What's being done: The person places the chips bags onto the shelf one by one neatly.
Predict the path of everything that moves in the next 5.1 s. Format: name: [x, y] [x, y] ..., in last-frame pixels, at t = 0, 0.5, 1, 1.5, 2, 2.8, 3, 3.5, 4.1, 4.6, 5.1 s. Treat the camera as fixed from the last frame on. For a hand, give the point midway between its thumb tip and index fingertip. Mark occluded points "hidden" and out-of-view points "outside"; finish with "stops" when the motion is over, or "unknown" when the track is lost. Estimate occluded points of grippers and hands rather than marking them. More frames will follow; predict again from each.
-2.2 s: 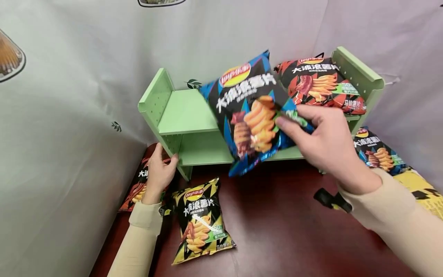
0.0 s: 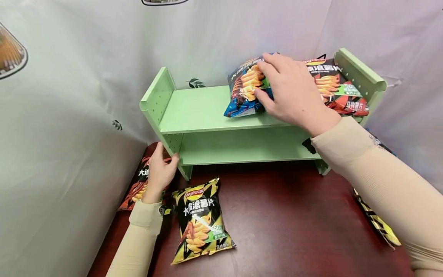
left hand: [169, 147] [167, 143] [167, 142] [167, 142] [167, 142] [167, 142] [167, 142] [167, 142] [167, 142] [169, 147] [161, 160]
right hand: [255, 74] [256, 89] [258, 92] [276, 109] [296, 157] [346, 145] [341, 144] [333, 150] stops

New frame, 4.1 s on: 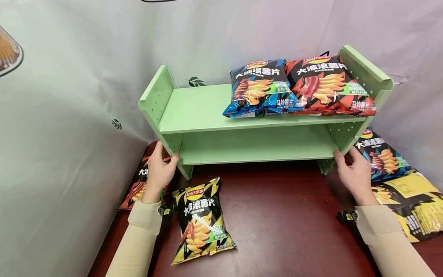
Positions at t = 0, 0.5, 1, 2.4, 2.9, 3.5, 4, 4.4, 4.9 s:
left hand: [169, 146] [172, 151] [164, 165] [181, 210] [188, 210] [190, 210] [190, 207] stops

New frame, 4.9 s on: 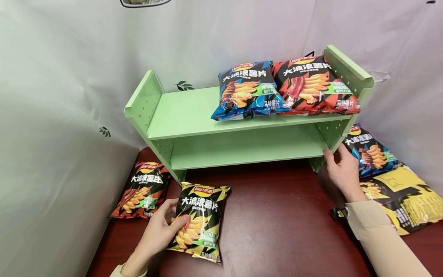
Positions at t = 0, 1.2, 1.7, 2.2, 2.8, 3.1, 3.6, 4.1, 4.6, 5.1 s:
yellow chips bag: [198, 220] [182, 215] [170, 196] [167, 152] [164, 95] [171, 86] [177, 91] [180, 97] [180, 100] [178, 100]
left hand: [182, 211] [159, 202] [140, 182] unknown

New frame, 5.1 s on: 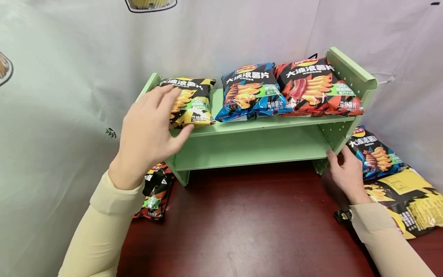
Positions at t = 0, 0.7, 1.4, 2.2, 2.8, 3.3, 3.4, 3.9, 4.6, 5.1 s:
left hand: [179, 107] [183, 115] [185, 116] [182, 116] [175, 125] [162, 145] [159, 149] [147, 164] [134, 171] [130, 177]

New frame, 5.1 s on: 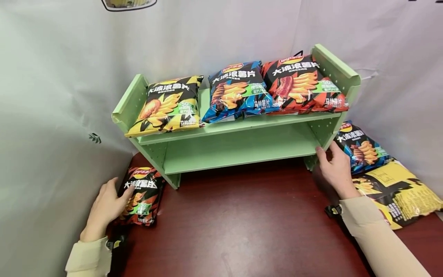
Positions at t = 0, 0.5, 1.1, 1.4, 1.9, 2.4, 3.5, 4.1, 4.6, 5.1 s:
red chips bag: [141, 196] [144, 193] [145, 194] [146, 194] [149, 195] [149, 196] [141, 209] [135, 223] [150, 226] [162, 227]
left hand: [117, 183] [120, 188] [122, 193] [123, 194] [124, 196] [123, 197] [111, 211] [100, 222] [113, 224] [126, 221]

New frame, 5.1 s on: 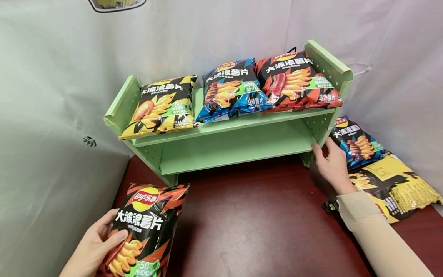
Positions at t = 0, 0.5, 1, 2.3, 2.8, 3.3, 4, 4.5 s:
red chips bag: [142, 232] [160, 221] [179, 198] [197, 154] [194, 153] stops
left hand: [122, 223] [140, 210] [161, 188] [177, 135] [171, 133] [172, 135] [175, 141] [172, 137]

